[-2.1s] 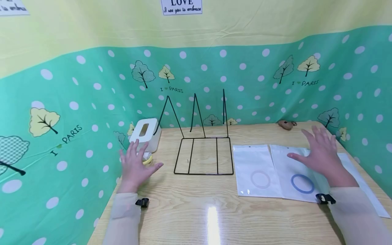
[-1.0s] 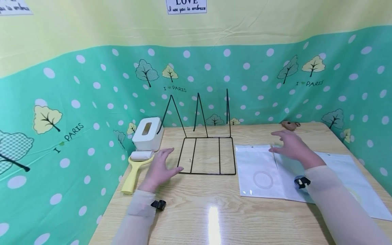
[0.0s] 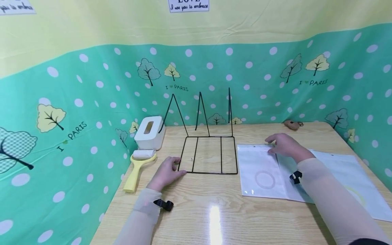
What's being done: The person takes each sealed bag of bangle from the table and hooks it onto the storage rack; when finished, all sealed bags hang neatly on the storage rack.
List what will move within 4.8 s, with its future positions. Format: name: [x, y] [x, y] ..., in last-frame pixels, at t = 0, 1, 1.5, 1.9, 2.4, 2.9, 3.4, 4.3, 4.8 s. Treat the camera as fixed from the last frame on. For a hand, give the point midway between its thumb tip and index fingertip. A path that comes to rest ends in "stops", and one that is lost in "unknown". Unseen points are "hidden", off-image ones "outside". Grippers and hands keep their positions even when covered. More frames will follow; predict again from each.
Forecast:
sealed bag with pink bangle: [262, 170] [261, 168] [260, 162] [261, 158] [263, 155] [262, 151] [266, 148] [256, 151] [247, 151]
right hand: [266, 148] [267, 148] [270, 139] [275, 134] [280, 131] [281, 131] [284, 129] [276, 133] [268, 132]

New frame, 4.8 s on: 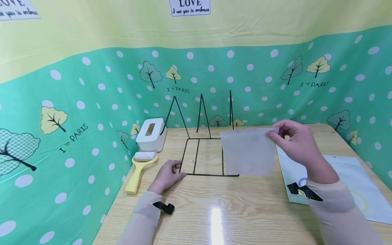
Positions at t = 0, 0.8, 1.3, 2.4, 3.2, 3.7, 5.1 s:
sealed bag with pink bangle: [249, 152] [236, 154] [226, 154] [214, 157] [199, 160] [191, 161] [167, 157]
left hand: [181, 169] [180, 169] [181, 168] [187, 166] [177, 163] [166, 158] [143, 151]
right hand: [269, 134] [255, 135] [245, 136] [233, 141] [215, 145] [205, 146] [186, 146]

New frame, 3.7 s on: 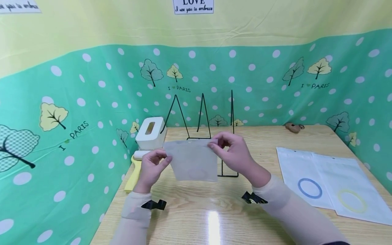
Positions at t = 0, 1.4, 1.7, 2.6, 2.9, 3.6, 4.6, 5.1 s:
sealed bag with pink bangle: [193, 160] [169, 156] [166, 153] [169, 144] [170, 140] [172, 132] [175, 128] [175, 127]
left hand: [167, 157] [144, 150] [141, 147] [145, 136] [147, 133] [150, 125] [153, 122] [153, 122]
right hand: [207, 145] [188, 146] [184, 143] [184, 133] [186, 129] [187, 118] [188, 113] [188, 113]

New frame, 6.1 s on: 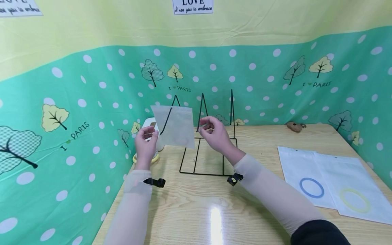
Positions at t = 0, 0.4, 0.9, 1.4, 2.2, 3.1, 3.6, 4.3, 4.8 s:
left hand: [152, 129] [159, 139] [171, 153] [180, 163] [181, 168] stops
right hand: [196, 125] [210, 137] [240, 136] [273, 124] [304, 119] [307, 131] [304, 145] [305, 152] [304, 151]

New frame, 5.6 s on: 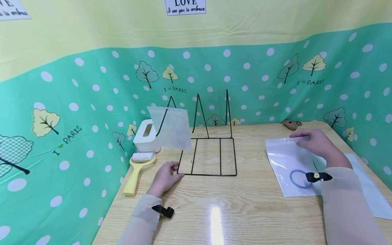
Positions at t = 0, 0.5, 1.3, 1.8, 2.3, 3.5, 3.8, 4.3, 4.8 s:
sealed bag with blue bangle: [294, 166] [294, 165] [293, 159] [286, 150] [289, 141] [275, 146] [270, 146] [261, 149] [256, 149]
right hand: [293, 140] [294, 139] [298, 133] [301, 128] [306, 124] [294, 126] [289, 127] [280, 130] [276, 132]

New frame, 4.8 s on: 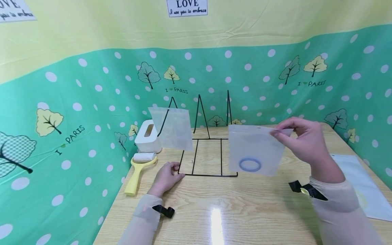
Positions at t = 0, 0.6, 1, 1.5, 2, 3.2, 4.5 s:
sealed bag with blue bangle: [257, 150] [246, 151] [239, 152] [227, 154] [218, 157] [199, 157] [198, 143]
left hand: [179, 170] [179, 169] [184, 167] [188, 162] [192, 162] [181, 160] [176, 146]
right hand: [277, 133] [263, 135] [255, 136] [243, 139] [232, 142] [213, 143] [210, 127]

